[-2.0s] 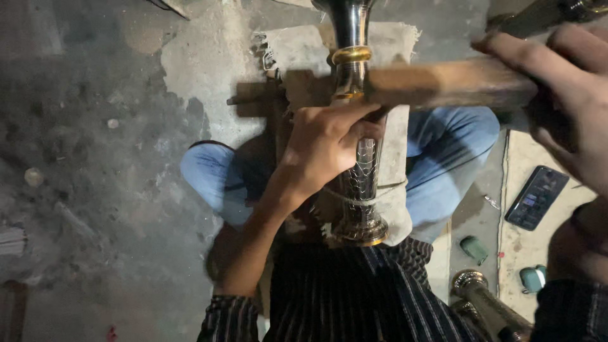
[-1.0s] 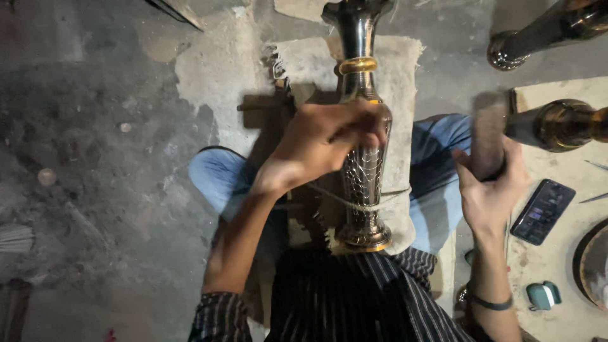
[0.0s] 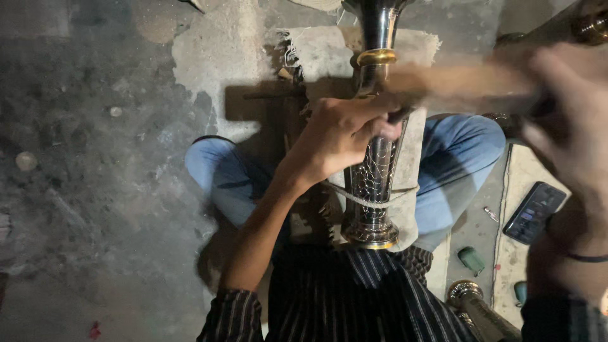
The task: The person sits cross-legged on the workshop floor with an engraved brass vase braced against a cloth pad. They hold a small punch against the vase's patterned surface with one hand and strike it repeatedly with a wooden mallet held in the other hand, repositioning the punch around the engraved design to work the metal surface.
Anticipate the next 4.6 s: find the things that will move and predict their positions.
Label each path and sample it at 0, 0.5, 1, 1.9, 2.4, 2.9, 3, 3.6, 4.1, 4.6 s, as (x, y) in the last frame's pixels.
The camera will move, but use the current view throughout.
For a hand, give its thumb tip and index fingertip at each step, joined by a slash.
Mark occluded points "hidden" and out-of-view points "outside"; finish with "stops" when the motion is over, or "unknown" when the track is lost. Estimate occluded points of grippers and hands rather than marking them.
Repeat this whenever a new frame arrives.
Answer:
wooden mallet stick: (475, 87) (418, 66) (336, 93) (452, 86) (538, 139) (524, 157) (504, 168) (560, 51) (335, 70) (350, 107)
small metal punch: (395, 116) (376, 114) (350, 134) (396, 123) (417, 149) (349, 123) (356, 124) (377, 121) (356, 128) (349, 141)
left hand: (395, 119)/(406, 112) (371, 126)/(382, 119) (360, 136)/(361, 134) (387, 129)/(397, 113) (391, 149)/(425, 136) (368, 127)/(377, 121) (368, 138)/(365, 136) (374, 132)/(382, 125) (361, 133)/(365, 135) (361, 145)/(358, 146)
right hand: (522, 104)/(525, 62) (489, 84)/(452, 24) (438, 74)/(374, 55) (505, 109)/(490, 47) (496, 142)/(565, 106) (477, 151)/(505, 139) (457, 148)/(480, 139) (481, 88)/(512, 57) (421, 74)/(371, 34) (428, 69)/(357, 56)

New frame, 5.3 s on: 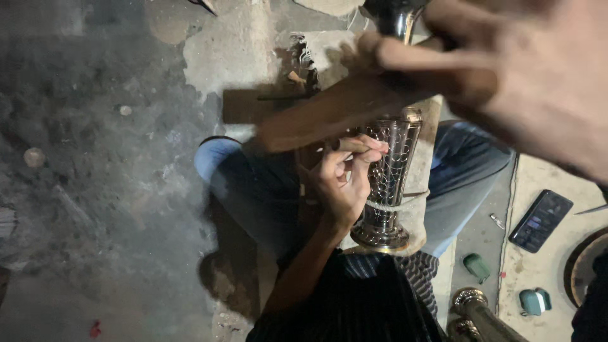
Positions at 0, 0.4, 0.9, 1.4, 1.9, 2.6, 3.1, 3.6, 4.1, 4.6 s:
wooden mallet stick: (356, 106) (332, 149) (400, 93) (487, 117) (553, 170) (435, 239) (381, 253) (533, 195) (579, 220) (561, 196)
small metal punch: (353, 145) (364, 144) (380, 141) (416, 144) (429, 166) (380, 129) (362, 92) (435, 150) (445, 177) (435, 169)
left hand: (368, 150)/(361, 148) (362, 152)/(369, 142) (380, 141)/(388, 142) (396, 151)/(419, 135) (396, 155)/(438, 154) (384, 138)/(399, 130) (370, 109)/(372, 101) (416, 152)/(445, 139) (412, 155)/(466, 163) (409, 151)/(442, 163)
right hand: (444, 73)/(386, 48) (444, 99)/(364, 94) (478, 97)/(435, 46) (502, 141)/(511, 82) (508, 170)/(557, 140) (430, 235)/(426, 214) (406, 245)/(375, 228) (473, 206)/(492, 186) (542, 202)/(564, 203) (527, 190)/(548, 172)

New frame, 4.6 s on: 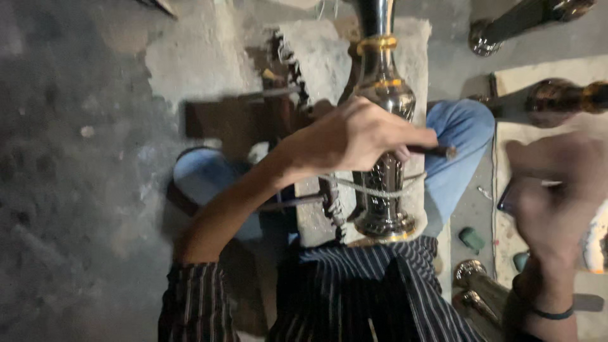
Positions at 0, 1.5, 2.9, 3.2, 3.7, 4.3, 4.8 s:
wooden mallet stick: (551, 160) (394, 72) (493, 185) (522, 178) (516, 162) (537, 183) (504, 168)
small metal punch: (427, 150) (363, 127) (435, 165) (440, 171) (443, 137) (442, 168) (435, 163)
left hand: (399, 136)/(435, 142) (375, 134)/(374, 132) (410, 155)/(448, 155) (408, 159)/(453, 158) (423, 143)/(456, 127) (415, 152)/(468, 154) (395, 136)/(446, 144)
right hand: (518, 159)/(535, 138) (474, 57)/(417, 21) (494, 194)/(508, 176) (475, 177)/(498, 173) (462, 166)/(476, 168) (481, 154)/(517, 153) (492, 166)/(529, 155)

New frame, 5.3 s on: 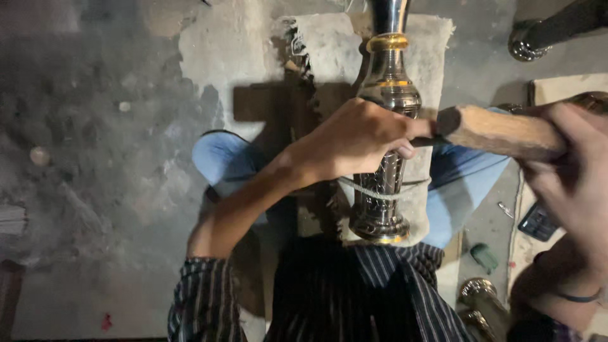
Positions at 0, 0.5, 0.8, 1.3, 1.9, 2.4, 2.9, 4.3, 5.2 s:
wooden mallet stick: (508, 134) (502, 147) (537, 88) (419, 43) (560, 48) (478, 121) (518, 145) (547, 177) (572, 116)
small metal punch: (423, 142) (366, 125) (362, 131) (367, 132) (390, 129) (399, 139) (408, 148) (452, 157) (435, 131)
left hand: (401, 142)/(440, 124) (378, 138)/(376, 130) (374, 135)/(370, 132) (368, 136)/(374, 126) (377, 136)/(388, 138) (378, 145)/(407, 128) (400, 146)/(415, 144) (415, 143)/(471, 143) (404, 138)/(434, 127)
right hand: (523, 154)/(531, 126) (461, 136)/(483, 132) (475, 105)/(496, 101) (452, 78)/(445, 27) (516, 110)/(500, 70) (506, 132)/(506, 88) (497, 138)/(516, 128) (501, 159)/(547, 151) (517, 124)/(532, 109)

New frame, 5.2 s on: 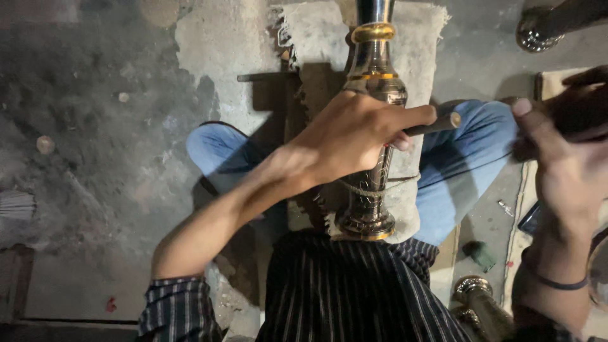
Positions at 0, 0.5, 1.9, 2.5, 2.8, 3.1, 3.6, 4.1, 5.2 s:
wooden mallet stick: (575, 112) (512, 77) (429, 96) (486, 96) (547, 98) (441, 72) (507, 102) (536, 124) (570, 43)
small metal punch: (429, 126) (399, 119) (364, 128) (393, 119) (380, 103) (315, 27) (310, 26) (453, 132) (403, 114)
left hand: (398, 132)/(428, 122) (366, 145)/(391, 111) (362, 133)/(371, 128) (386, 135)/(398, 104) (399, 113)/(408, 94) (336, 29)/(323, 17) (343, 42)/(327, 8) (416, 141)/(468, 110) (391, 123)/(407, 97)
right hand: (516, 120)/(533, 104) (518, 128)/(502, 89) (515, 108)/(458, 57) (517, 121)/(495, 81) (477, 121)/(515, 81) (398, 114)/(420, 88) (438, 105)/(492, 69) (461, 123)/(491, 121) (515, 103)/(523, 50)

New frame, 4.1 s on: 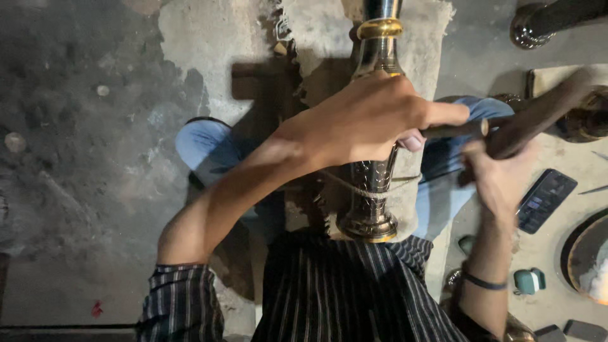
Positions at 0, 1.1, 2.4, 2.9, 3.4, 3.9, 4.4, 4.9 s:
wooden mallet stick: (532, 122) (571, 43) (342, 131) (508, 28) (474, 92) (519, 125) (477, 77) (387, 79)
small metal punch: (452, 130) (405, 112) hidden (368, 136) (390, 117) (386, 100) (407, 108) (367, 116)
left hand: (415, 138)/(468, 108) (391, 121)/(409, 95) (368, 138)/(372, 136) (371, 139)/(370, 141) (384, 134)/(394, 116) (394, 123)/(393, 105) (390, 116)/(404, 109) (375, 123)/(380, 126)
right hand: (458, 120)/(487, 119) (514, 102)/(524, 49) (363, 89)/(301, 52) (485, 101)/(456, 65) (496, 99)/(482, 64) (470, 118)/(507, 103) (537, 104)/(567, 40) (480, 79)/(428, 8)

